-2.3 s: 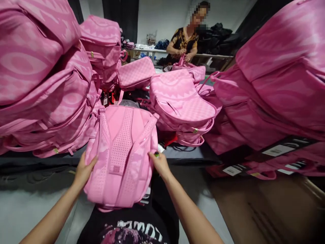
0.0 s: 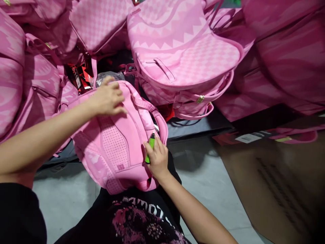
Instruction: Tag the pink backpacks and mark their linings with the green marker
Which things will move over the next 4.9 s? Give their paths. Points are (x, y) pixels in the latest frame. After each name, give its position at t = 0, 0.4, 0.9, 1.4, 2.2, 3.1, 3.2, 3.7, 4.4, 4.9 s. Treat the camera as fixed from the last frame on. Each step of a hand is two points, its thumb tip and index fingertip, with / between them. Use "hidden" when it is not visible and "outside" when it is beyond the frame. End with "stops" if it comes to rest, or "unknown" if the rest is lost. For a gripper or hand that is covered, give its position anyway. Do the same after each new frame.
pink backpack: (119, 136) (112, 134) (106, 131) (105, 131) (107, 132) (99, 184) (111, 181) (116, 165) (126, 159) (127, 160)
green marker: (150, 148) (162, 129) (153, 129) (152, 129) (152, 127) (184, 178) (143, 163) (158, 149) (135, 156) (139, 142)
left hand: (128, 113)/(119, 105) (134, 129)/(131, 126) (133, 128)/(131, 129) (132, 126)/(131, 128) (133, 126)/(131, 127) (117, 175)/(102, 171) (114, 158)/(108, 157) (112, 158)/(115, 154) (125, 132)/(131, 105) (125, 130)/(130, 108)
right hand: (150, 150)/(145, 142) (152, 124)/(153, 126) (140, 126)/(142, 128) (139, 126)/(141, 127) (139, 125)/(141, 126) (129, 175)/(130, 144) (133, 164)/(128, 148) (142, 146)/(142, 142) (128, 154)/(124, 145) (130, 143)/(128, 138)

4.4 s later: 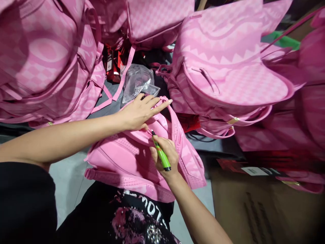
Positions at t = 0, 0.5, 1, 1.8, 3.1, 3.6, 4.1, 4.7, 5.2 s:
pink backpack: (145, 152) (145, 153) (140, 148) (142, 147) (137, 145) (141, 146) (143, 150) (140, 149) (136, 143)
green marker: (161, 152) (167, 140) (161, 138) (155, 135) (153, 132) (155, 134) (139, 140) (137, 137) (128, 132)
left hand: (149, 126)/(169, 102) (149, 125)/(165, 105) (148, 120)/(161, 103) (146, 119)/(160, 101) (145, 115)/(154, 102) (144, 119)/(155, 102) (118, 129)/(132, 101) (112, 123)/(127, 100) (111, 120)/(128, 100)
right hand: (152, 149)/(153, 138) (158, 138)/(155, 133) (156, 138)/(152, 134) (147, 132)/(148, 129) (146, 128)/(147, 126) (146, 129)/(146, 128) (133, 137)/(133, 134) (129, 137)/(129, 132) (120, 130)/(119, 125)

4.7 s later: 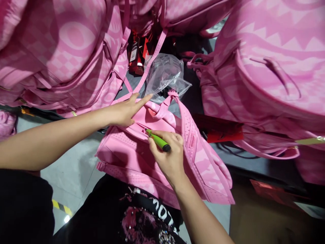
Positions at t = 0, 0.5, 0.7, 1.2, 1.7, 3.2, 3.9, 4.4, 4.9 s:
pink backpack: (160, 155) (156, 146) (156, 146) (154, 145) (155, 144) (154, 138) (154, 142) (149, 156) (151, 158)
green marker: (158, 140) (148, 133) (146, 131) (145, 132) (143, 129) (175, 92) (174, 105) (172, 131) (169, 127)
small black tag: hidden hidden hidden hidden hidden hidden hidden (156, 96) (148, 124)
left hand: (131, 120)/(151, 95) (130, 117)/(151, 96) (130, 117)/(151, 96) (130, 116)/(151, 97) (130, 116)/(151, 96) (131, 114)/(150, 97) (131, 114)/(149, 97) (160, 96)/(156, 98) (127, 128)/(129, 117)
right hand: (149, 138)/(150, 134) (140, 130)/(139, 123) (139, 129)/(137, 123) (139, 128)/(137, 123) (138, 128)/(136, 123) (171, 93)/(177, 95) (174, 97)/(171, 97) (167, 113)/(162, 106) (166, 127)/(156, 126)

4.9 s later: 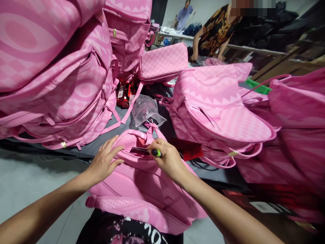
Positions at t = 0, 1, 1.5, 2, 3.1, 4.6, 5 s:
pink backpack: (145, 183) (130, 165) (179, 173) hidden (191, 63) stops
green marker: (156, 152) (136, 152) (226, 214) outside (257, 174) outside (172, 208)
pink backpack: (218, 108) (218, 108) (218, 108) (218, 108) (223, 118) (178, 59) (124, 153)
left hand: (122, 156)/(123, 146) (123, 159)/(111, 136) (149, 160)/(163, 149) unknown
right hand: (154, 153)/(146, 152) (136, 149)/(132, 152) (203, 218)/(206, 217) outside (279, 169)/(255, 146) outside (170, 207)/(166, 199)

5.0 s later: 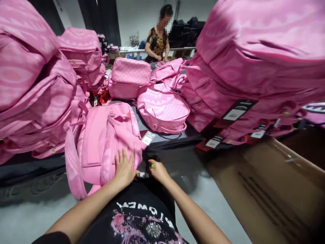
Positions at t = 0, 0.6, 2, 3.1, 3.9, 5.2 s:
green marker: (152, 166) (128, 131) (139, 140) (135, 126) (143, 130) (139, 125)
pink backpack: (107, 142) (111, 140) (112, 138) (112, 135) stops
left hand: (139, 170)/(135, 154) (152, 168)/(154, 161) (129, 126)/(125, 122) (127, 128)/(126, 131) (127, 130)/(126, 131) (128, 130)/(126, 129)
right hand: (150, 166)/(146, 162) (126, 134)/(123, 124) (136, 139)/(135, 133) (128, 127)/(131, 129) (136, 133)/(136, 130) (130, 128)/(131, 128)

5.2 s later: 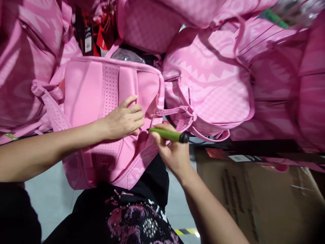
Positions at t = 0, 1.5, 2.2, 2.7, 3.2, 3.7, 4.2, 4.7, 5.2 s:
green marker: (169, 134) (176, 176) (179, 149) (176, 147) (170, 145) (166, 148) (152, 150) (147, 147) (139, 159)
pink backpack: (112, 121) (148, 169) (149, 161) (147, 158) (148, 155) (145, 159) (137, 164) (136, 163) (142, 161)
left hand: (141, 130)/(136, 125) (157, 131)/(187, 116) (156, 126)/(174, 102) (151, 124)/(165, 100) (152, 121)/(163, 101) (150, 121)/(157, 106) (138, 123)/(140, 109) (135, 126)/(141, 106) (116, 134)/(137, 103)
right hand: (149, 135)/(149, 131) (161, 172)/(168, 159) (171, 149)/(162, 145) (168, 146)/(159, 140) (162, 142)/(156, 136) (159, 147)/(154, 142) (145, 147)/(141, 143) (140, 144)/(135, 140) (132, 159)/(127, 156)

